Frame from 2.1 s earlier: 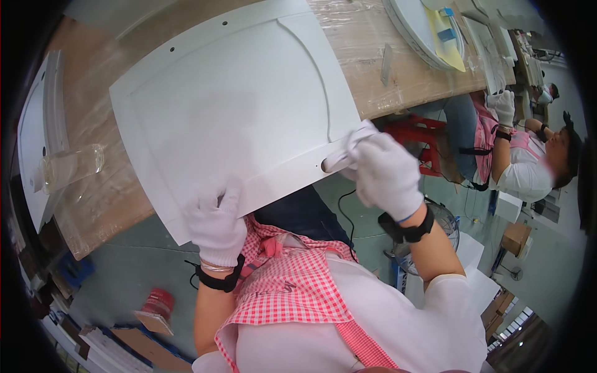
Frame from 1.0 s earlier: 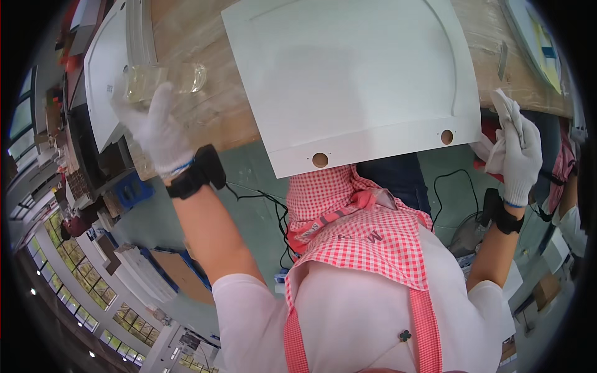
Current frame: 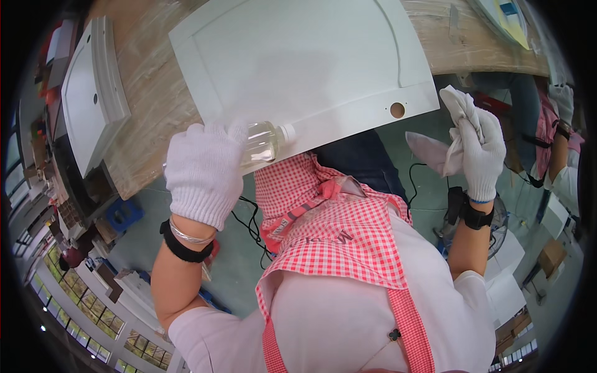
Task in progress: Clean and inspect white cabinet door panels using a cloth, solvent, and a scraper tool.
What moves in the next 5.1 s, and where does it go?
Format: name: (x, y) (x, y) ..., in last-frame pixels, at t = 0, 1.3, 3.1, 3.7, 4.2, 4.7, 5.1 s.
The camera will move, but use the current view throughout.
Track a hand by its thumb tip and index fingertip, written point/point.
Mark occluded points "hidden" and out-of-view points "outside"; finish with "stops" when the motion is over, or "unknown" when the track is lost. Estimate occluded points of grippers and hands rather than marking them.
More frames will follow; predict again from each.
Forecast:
white cabinet door panel: (300, 70) (306, 60) (304, 59) (299, 61) (302, 61) (303, 62) (313, 59)
white cleaning cloth: (452, 132) (311, 108) (385, 86) (397, 81) (414, 90) (418, 38) (253, 14)
clear solvent bottle with white cap: (257, 145) (125, 124) stops
left hand: (224, 156)/(231, 132) (237, 104)/(215, 88) (239, 104)/(213, 80) (225, 110)/(191, 91) (227, 111)/(188, 94) (233, 123)/(191, 103) (249, 121)/(203, 94)
right hand: (465, 120)/(467, 108) (314, 131)/(310, 125) (381, 95)/(379, 92) (404, 79)/(407, 77) (414, 85)/(415, 81) (406, 15)/(408, 15) (229, 4)/(243, 2)

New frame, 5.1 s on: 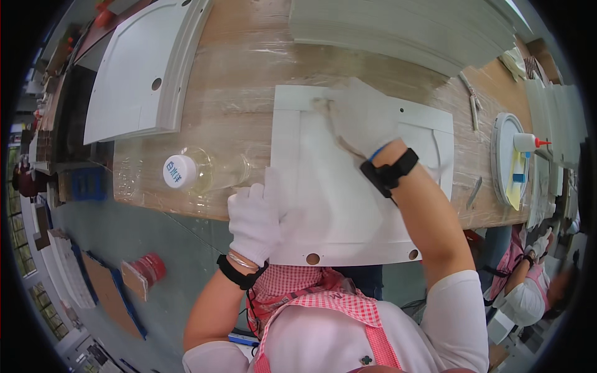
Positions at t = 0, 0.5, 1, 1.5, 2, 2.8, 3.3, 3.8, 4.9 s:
white cabinet door panel: (359, 182) (353, 176) (353, 182) (367, 172) (357, 172) (368, 185) (391, 205) (397, 232) (387, 231)
white cleaning cloth: (331, 112) (332, 118) (430, 176) (290, 147) (452, 180) (469, 115) (469, 115) (469, 115) hidden
small metal scraper blade: (474, 193) (474, 193) (474, 193) (474, 193) (473, 196) (471, 200) (494, 220) (345, 254) (324, 235)
left hand: (293, 215)/(265, 170) (302, 213)/(272, 169) (303, 211)/(276, 169) (269, 192)/(255, 161) (263, 191)/(249, 162) (305, 232)/(265, 198) (343, 254)/(347, 251) (311, 226)/(330, 221) (306, 214)/(330, 220)
right hand: (333, 104)/(341, 106) (321, 106)/(329, 104) (428, 169)/(428, 168) (310, 152)/(310, 144) (492, 139)/(493, 132) (471, 204)/(474, 202) (483, 215)/(485, 204) (356, 277)/(355, 259) (336, 254)/(329, 236)

